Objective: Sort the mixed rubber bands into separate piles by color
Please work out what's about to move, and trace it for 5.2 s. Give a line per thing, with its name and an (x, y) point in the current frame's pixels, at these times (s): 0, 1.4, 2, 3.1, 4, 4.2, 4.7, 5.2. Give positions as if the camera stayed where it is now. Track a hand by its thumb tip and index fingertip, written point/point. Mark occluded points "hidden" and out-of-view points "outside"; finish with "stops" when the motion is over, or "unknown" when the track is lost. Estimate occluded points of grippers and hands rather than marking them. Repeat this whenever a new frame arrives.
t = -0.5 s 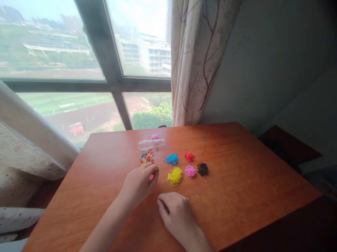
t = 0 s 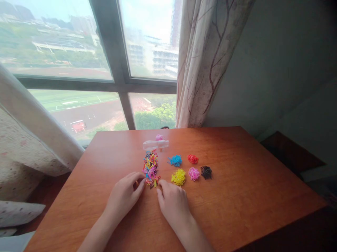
black rubber band: (156, 183) (200, 170) hidden hidden hidden hidden hidden hidden
red rubber band: hidden hidden hidden (156, 184) (157, 185) (169, 176) (197, 158) hidden
left hand: (144, 181)/(147, 182) (145, 186)/(152, 183) (145, 185)/(150, 184) (146, 188)/(150, 189) (147, 187)/(149, 191) (146, 187)/(148, 191) (145, 188)/(149, 190) (144, 186)/(148, 187)
right hand: (162, 190)/(159, 191) (201, 175)/(200, 178) (210, 175)/(209, 177) (170, 197)/(167, 201) (159, 187)/(160, 188) (172, 179)/(170, 180) (201, 157)/(200, 160) (196, 162)/(194, 164)

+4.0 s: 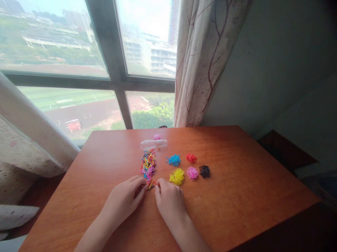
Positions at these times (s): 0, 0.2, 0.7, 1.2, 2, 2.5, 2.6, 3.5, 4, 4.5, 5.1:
red rubber band: (155, 185) (167, 176) (195, 157) hidden hidden hidden hidden hidden hidden hidden hidden
yellow rubber band: (151, 186) (151, 186) (151, 186) (151, 186) (151, 186) (151, 186) (151, 186) (151, 186) (151, 186) (152, 185) (153, 193)
left hand: (144, 187)/(146, 192) (144, 187)/(146, 191) (143, 188)/(147, 190) (142, 186)/(146, 187) (146, 186)/(148, 186) (155, 179)/(156, 180) (165, 172)/(167, 172) (163, 161)/(164, 161) (141, 180)/(143, 181) (141, 182)/(144, 184) (141, 182)/(144, 185)
right hand: (157, 187)/(158, 188) (170, 178)/(168, 180) (199, 156)/(198, 159) (194, 161)/(192, 163) (170, 193)/(166, 197) (169, 194)/(166, 198) (169, 193)/(166, 198) (169, 195)/(164, 196) (151, 194)/(152, 191) (159, 189)/(156, 192) (160, 195)/(157, 195)

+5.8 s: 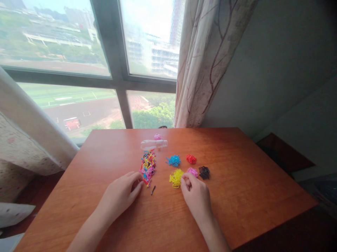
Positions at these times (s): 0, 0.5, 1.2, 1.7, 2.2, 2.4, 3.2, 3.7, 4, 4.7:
black rubber band: (153, 190) (153, 190) (153, 190) (169, 187) (212, 178) (209, 177) hidden hidden hidden hidden
yellow rubber band: hidden hidden hidden hidden hidden hidden (148, 185) (149, 183) (151, 185) (178, 183)
left hand: (141, 183)/(143, 186) (140, 183)/(142, 186) (142, 188)/(144, 192) (142, 187)/(144, 191) (143, 186)/(144, 191) (143, 186)/(143, 191) (142, 185)/(143, 186) (147, 185)/(147, 188) (145, 186)/(147, 190) (146, 188)/(151, 189)
right hand: (184, 179)/(181, 182) (183, 188)/(179, 192) (159, 193)/(155, 193) (175, 190)/(172, 192) (215, 181)/(213, 184) (212, 181)/(211, 185) (194, 181)/(192, 186) (166, 192)/(163, 196) (165, 193)/(163, 198) (179, 184)/(176, 185)

